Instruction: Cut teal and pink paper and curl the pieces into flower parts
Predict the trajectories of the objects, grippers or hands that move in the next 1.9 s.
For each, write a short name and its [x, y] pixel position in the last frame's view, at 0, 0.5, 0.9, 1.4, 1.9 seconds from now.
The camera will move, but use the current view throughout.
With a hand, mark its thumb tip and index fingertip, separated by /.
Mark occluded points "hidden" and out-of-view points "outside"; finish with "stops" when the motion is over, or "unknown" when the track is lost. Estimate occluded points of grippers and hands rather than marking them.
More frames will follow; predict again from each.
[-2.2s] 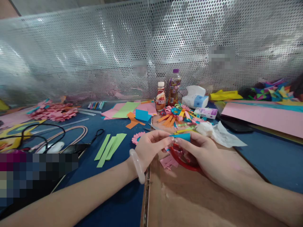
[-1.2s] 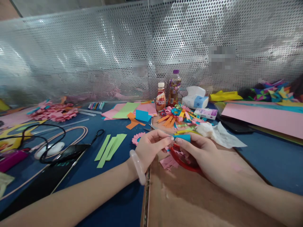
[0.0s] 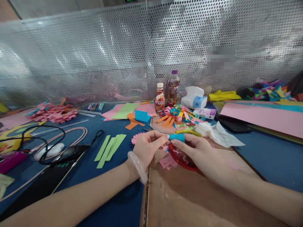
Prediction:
small teal paper piece: [177, 137] [178, 139] [173, 135] [170, 136] [167, 133]
left hand: [170, 137]/[168, 140] [170, 138]/[169, 140] [166, 133]/[163, 137] [167, 132]/[166, 137] [163, 129]/[163, 134]
right hand: [174, 141]/[176, 150] [173, 141]/[177, 149] [173, 140]/[174, 149] [177, 136]/[174, 145] [180, 147]/[179, 136]

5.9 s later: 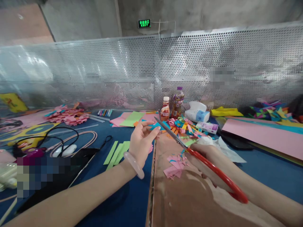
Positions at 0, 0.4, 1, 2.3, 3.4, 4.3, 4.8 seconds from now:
small teal paper piece: [157, 127] [165, 135] [177, 155] [174, 147] stops
left hand: [159, 127]/[154, 123] [166, 134]/[166, 132] [177, 154]/[177, 141] [176, 147]/[174, 146] [174, 145]/[173, 146] stops

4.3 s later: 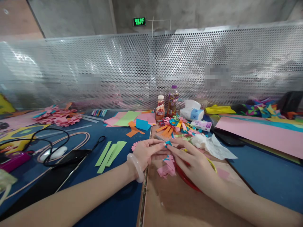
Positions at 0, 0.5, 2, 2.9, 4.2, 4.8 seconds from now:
left hand: [166, 144]/[166, 143] [166, 146]/[166, 143] [166, 145]/[166, 146] [169, 147]/[169, 146] [168, 148]/[166, 147] [171, 152]/[168, 151]
right hand: [177, 155]/[166, 147] [177, 152]/[169, 148] [177, 153]/[168, 149] [175, 158]/[167, 149] [175, 147]/[171, 148] [175, 146]/[173, 150]

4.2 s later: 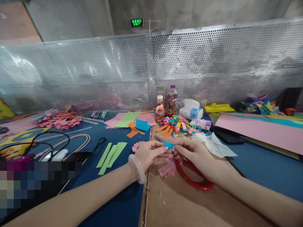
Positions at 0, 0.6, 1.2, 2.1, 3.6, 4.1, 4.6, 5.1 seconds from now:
small teal paper piece: [169, 145] [169, 148] [170, 152] [169, 150] stops
left hand: [169, 148]/[167, 146] [171, 152]/[168, 150] [172, 150]/[172, 152] [173, 153]/[172, 154] stops
right hand: [175, 146]/[172, 148] [176, 145]/[173, 150] [174, 147]/[172, 152] [175, 148]/[172, 153] [175, 148]/[178, 158] [174, 150]/[175, 155] stops

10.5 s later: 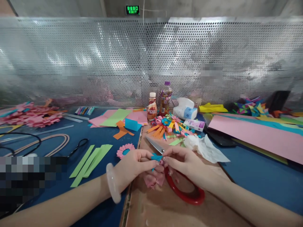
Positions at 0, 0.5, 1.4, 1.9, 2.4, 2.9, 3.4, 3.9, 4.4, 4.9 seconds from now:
left hand: [161, 162]/[160, 164] [162, 163]/[159, 165] [163, 165]/[158, 165] [163, 166]/[158, 165] [162, 162]/[160, 166] [163, 163]/[159, 165] [163, 163]/[159, 166] [163, 164]/[161, 167] [162, 163]/[158, 164] [165, 170]/[160, 169]
right hand: [164, 159]/[164, 162] [164, 159]/[165, 164] [163, 160]/[165, 165] [163, 161]/[164, 165] [163, 159]/[163, 165] [162, 160]/[164, 166] [162, 160]/[163, 165] [164, 156]/[165, 167] [164, 158]/[167, 165] [162, 167]/[166, 173]

